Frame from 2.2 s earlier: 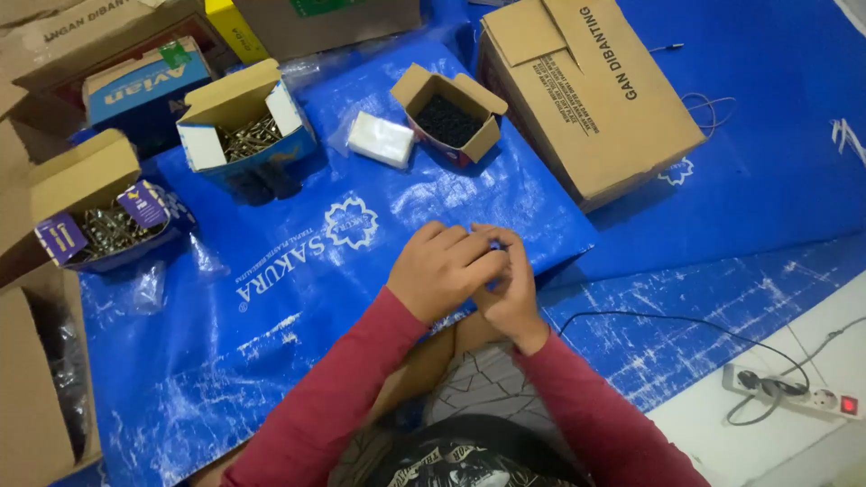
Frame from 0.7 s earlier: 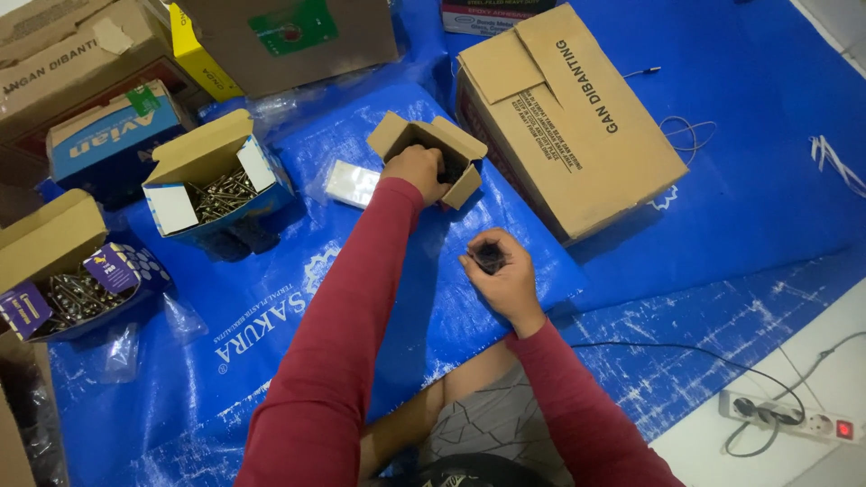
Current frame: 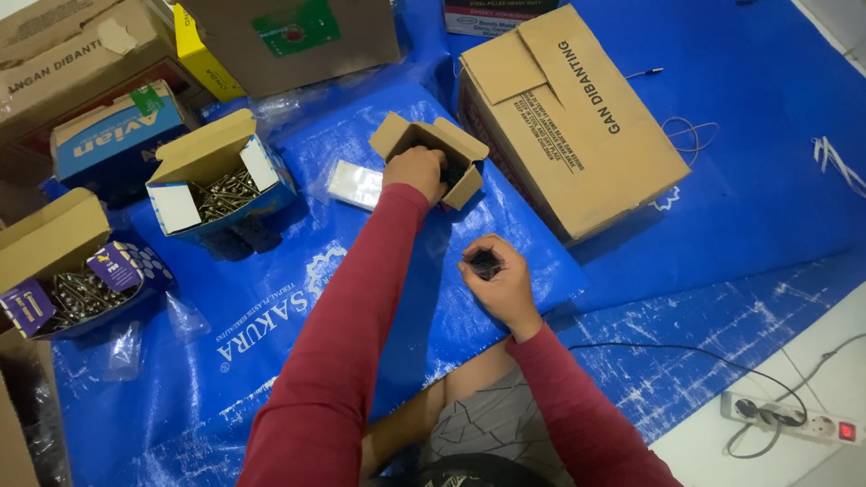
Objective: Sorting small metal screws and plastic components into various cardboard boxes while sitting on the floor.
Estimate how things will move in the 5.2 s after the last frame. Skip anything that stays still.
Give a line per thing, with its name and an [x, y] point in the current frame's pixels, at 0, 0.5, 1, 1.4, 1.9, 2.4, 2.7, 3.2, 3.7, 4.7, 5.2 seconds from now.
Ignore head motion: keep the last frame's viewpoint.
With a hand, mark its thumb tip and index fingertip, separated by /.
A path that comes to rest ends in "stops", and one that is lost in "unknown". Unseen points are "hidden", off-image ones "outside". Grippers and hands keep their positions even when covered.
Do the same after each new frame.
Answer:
small clear plastic bag of black screws: [484, 262] [484, 264] [486, 266] [487, 270] [445, 290] [302, 343] [260, 337] [251, 343] [250, 344] [245, 347] [251, 341]
small bunch of black screws: hidden hidden hidden hidden [383, 236] [265, 357] [239, 371] [228, 387] [217, 387] stops
left hand: [441, 185]/[438, 165] [439, 183]/[440, 167] [441, 173]/[445, 162] [442, 150]/[437, 136] [383, 232]/[381, 218] [264, 344]/[254, 334] [252, 373]/[246, 363] [236, 397]/[231, 376] [190, 399]/[195, 387] [233, 363]/[220, 353] [248, 374]/[238, 366]
right hand: [457, 264]/[466, 257] [457, 265]/[466, 258] [460, 267]/[467, 259] [462, 272]/[468, 265] [421, 299]/[425, 286] [287, 365]/[284, 350] [251, 354]/[242, 342] [243, 369]/[228, 346] [247, 373]/[235, 347] [234, 365]/[225, 352] [245, 368]/[234, 346]

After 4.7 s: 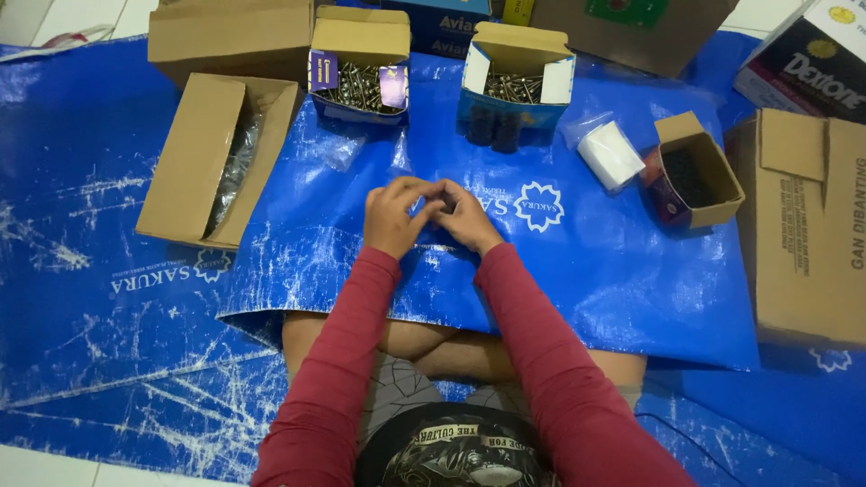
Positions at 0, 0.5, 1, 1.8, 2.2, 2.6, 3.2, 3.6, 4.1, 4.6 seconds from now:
left hand: [439, 205]/[438, 191] [406, 228]/[402, 217] [402, 210]/[401, 203] [428, 200]/[438, 192] [429, 197]/[437, 190] [429, 201]/[435, 199] [422, 196]/[433, 189] [426, 199]/[435, 194] [427, 199]/[430, 193] [403, 212]/[407, 193]

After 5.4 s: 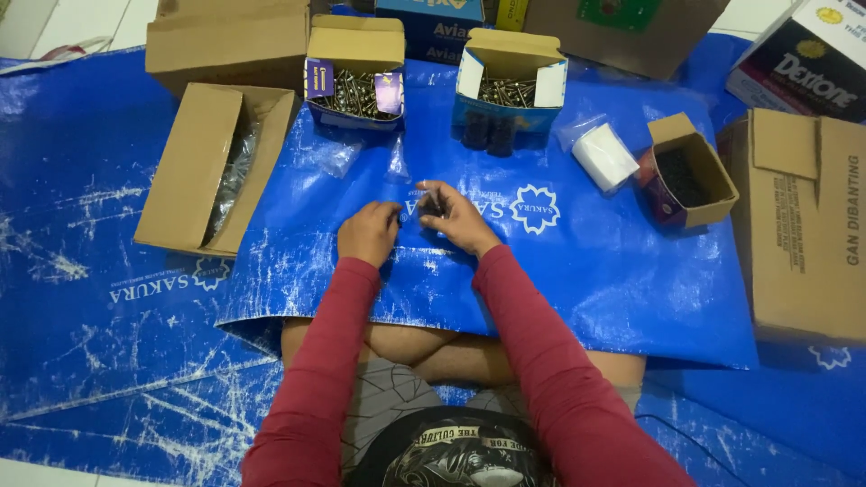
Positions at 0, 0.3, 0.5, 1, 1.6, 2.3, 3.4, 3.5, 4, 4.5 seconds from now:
small clear plastic bag of black screws: [430, 204] [428, 207] [427, 209] [432, 208] [419, 205] [410, 216] [349, 244] [348, 243] [363, 247] [364, 241]
left hand: [390, 219]/[398, 209] [400, 199]/[409, 191] [412, 190]/[417, 182] [419, 208]/[416, 203] [425, 214]/[411, 203] [427, 219]/[414, 201] [365, 234]/[362, 230] [365, 233]/[360, 232] [390, 239]/[376, 230] [392, 231]/[380, 231]
right hand: [424, 224]/[418, 185] [418, 228]/[418, 189] [419, 231]/[417, 192] [417, 230]/[416, 194] [420, 228]/[420, 191] [417, 223]/[421, 203] [394, 215]/[385, 220] [397, 220]/[390, 223] [381, 212]/[375, 198] [355, 224]/[348, 215]

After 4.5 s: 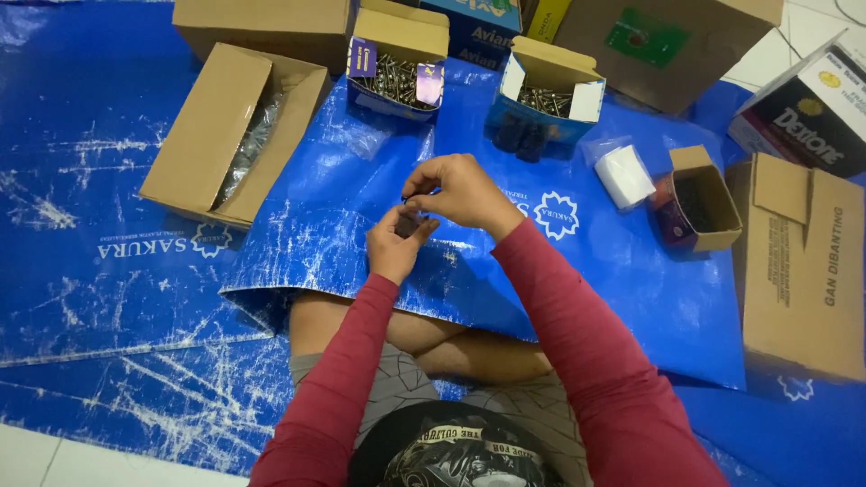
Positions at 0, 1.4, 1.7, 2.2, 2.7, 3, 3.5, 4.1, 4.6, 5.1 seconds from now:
small clear plastic bag of black screws: [405, 225] [449, 297] [493, 356] [539, 396] [537, 403] [533, 402] [528, 400] [516, 391] [518, 396] [526, 398]
left hand: [435, 219]/[422, 218] [473, 294]/[459, 304] [517, 370]/[503, 338] [523, 406]/[519, 383] [531, 417]/[534, 396] [523, 411]/[524, 398] [526, 413]/[523, 394] [532, 411]/[531, 376] [534, 424]/[543, 397] [535, 422]/[538, 389]
right hand: [412, 205]/[407, 196] [467, 316]/[471, 260] [492, 370]/[503, 316] [525, 416]/[541, 370] [531, 418]/[546, 387] [524, 430]/[541, 386] [529, 429]/[537, 388] [518, 420]/[524, 392] [519, 415]/[533, 389] [530, 411]/[545, 383]

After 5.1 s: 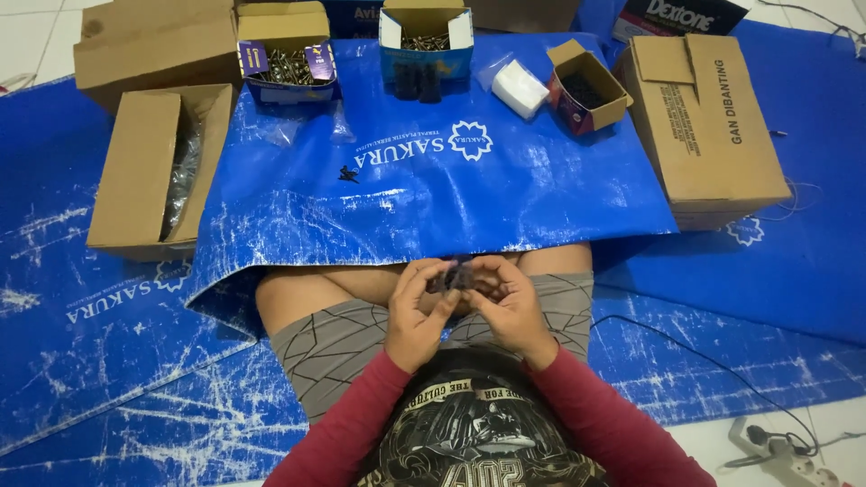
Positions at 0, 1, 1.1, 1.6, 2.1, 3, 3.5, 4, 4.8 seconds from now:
right hand: [464, 293]/[471, 266] [441, 312]/[450, 280] [447, 307]/[457, 282] [442, 309]/[450, 280] [448, 308]/[454, 274] [453, 298]/[466, 269] [471, 283]/[468, 259] [468, 293]/[459, 265] [466, 292]/[461, 267]

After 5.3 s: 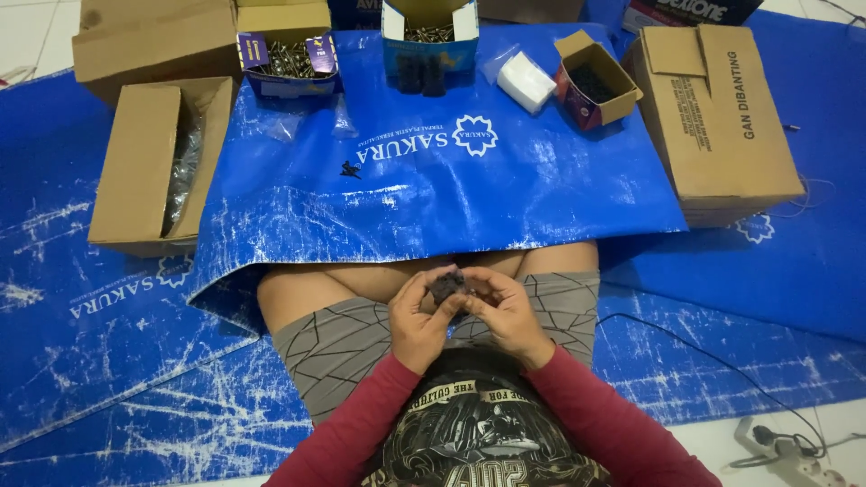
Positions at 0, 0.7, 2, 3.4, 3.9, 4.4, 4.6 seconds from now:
left hand: [465, 295]/[455, 268] [468, 296]/[456, 267] [463, 289]/[462, 269] [452, 286]/[460, 274] [471, 291]/[449, 250] [467, 290]/[460, 250] [475, 295]/[466, 262]
right hand: [461, 298]/[460, 270] [467, 294]/[464, 270] [462, 297]/[464, 273] [462, 302]/[467, 280] [461, 296]/[474, 279] [451, 314]/[459, 277] [454, 306]/[466, 286]

